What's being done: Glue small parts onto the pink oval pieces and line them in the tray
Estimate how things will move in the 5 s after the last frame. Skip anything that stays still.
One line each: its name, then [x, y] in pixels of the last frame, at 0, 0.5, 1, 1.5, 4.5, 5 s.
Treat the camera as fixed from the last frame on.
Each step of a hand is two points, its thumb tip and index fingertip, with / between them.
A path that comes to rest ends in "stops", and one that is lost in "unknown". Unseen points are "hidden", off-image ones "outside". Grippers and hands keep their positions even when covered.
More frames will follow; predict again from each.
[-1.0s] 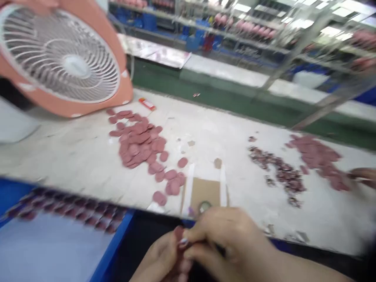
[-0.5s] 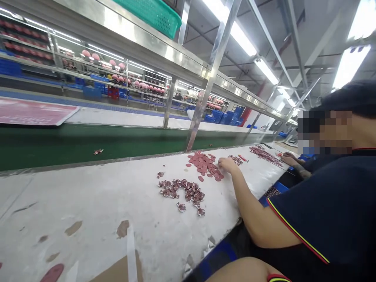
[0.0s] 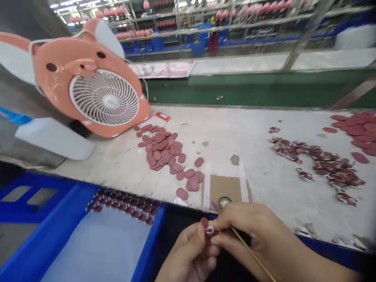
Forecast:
wooden glue applicator with purple tip: [244, 243] [246, 244] [246, 238] [246, 233] hidden hidden
pink oval base: [204, 224] [206, 224] [201, 239] [190, 231] hidden hidden
small brown and white figurine: [210, 230] [212, 232] [214, 245] [199, 243] hidden hidden
pink oval base: [182, 193] [182, 193] [182, 193] [182, 193] [182, 193] [187, 203]
left hand: [209, 227]/[212, 234] [208, 226]/[215, 234] [215, 257]/[205, 230] [188, 237]/[201, 227] [150, 198]/[143, 180] [180, 226]/[190, 221]
right hand: [211, 236]/[210, 243] [218, 233]/[214, 239] unknown

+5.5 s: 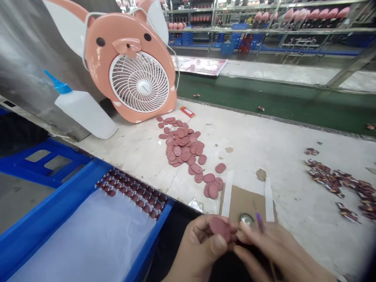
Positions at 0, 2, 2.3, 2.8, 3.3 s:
wooden glue applicator with purple tip: [268, 255] [332, 273] [332, 255] [332, 257] [332, 259]
pink oval base: [220, 229] [229, 238] [228, 235] [234, 243] [229, 239]
left hand: [225, 238]/[226, 225] [236, 247]/[235, 229] [237, 241]/[233, 225] [245, 254]/[239, 232] [240, 247]/[234, 229]
right hand: [245, 245]/[240, 227] [293, 244]/[271, 240] [272, 226]/[259, 227] unknown

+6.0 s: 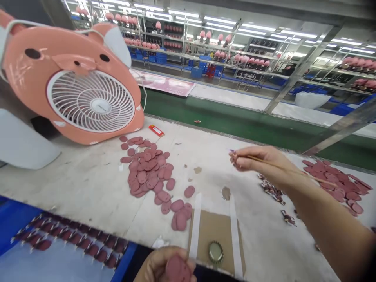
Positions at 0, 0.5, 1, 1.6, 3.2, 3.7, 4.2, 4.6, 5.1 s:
wooden glue applicator with purple tip: [282, 168] outside outside outside outside outside outside outside outside
small brown and white figurine: [234, 160] outside outside outside outside outside outside outside outside
right hand: [235, 159]/[231, 158] outside outside outside outside unknown

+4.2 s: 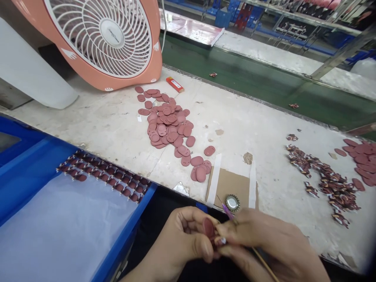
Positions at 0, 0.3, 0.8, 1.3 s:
wooden glue applicator with purple tip: [256, 252] [262, 256] [262, 261] [268, 239]
pink oval base: [209, 230] [206, 220] [204, 222] [196, 211]
small brown and white figurine: [220, 241] [214, 225] [212, 228] [203, 214]
left hand: [217, 254]/[214, 236] [208, 227]/[208, 224] [207, 226]/[208, 225] [196, 212]/[204, 207]
right hand: [222, 239]/[220, 241] [216, 227]/[215, 232] [216, 229]/[212, 233] [231, 215]/[223, 200]

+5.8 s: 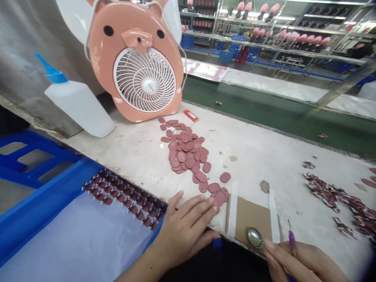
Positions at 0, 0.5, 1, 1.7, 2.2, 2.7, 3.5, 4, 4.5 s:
wooden glue applicator with purple tip: hidden [292, 256] [287, 281] outside outside outside outside outside outside
pink oval base: hidden hidden [228, 246] outside [246, 261] [258, 265] [235, 244] stops
left hand: [220, 230]/[219, 208] [216, 233]/[219, 217] [223, 246]/[229, 238] outside [246, 258]/[251, 251] [268, 274]/[259, 251] [241, 245]/[237, 235] stops

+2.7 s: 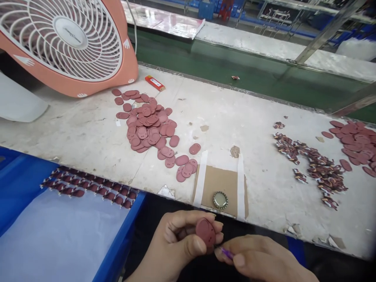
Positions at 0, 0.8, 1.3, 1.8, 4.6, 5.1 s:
wooden glue applicator with purple tip: [291, 234] [293, 233] [261, 245] [266, 241] [301, 184] [304, 237]
pink oval base: [206, 233] [195, 214] [196, 213] [195, 214] hidden hidden
small brown and white figurine: hidden hidden hidden hidden [276, 152] [268, 203]
left hand: [212, 241]/[212, 218] [199, 215]/[200, 204] stops

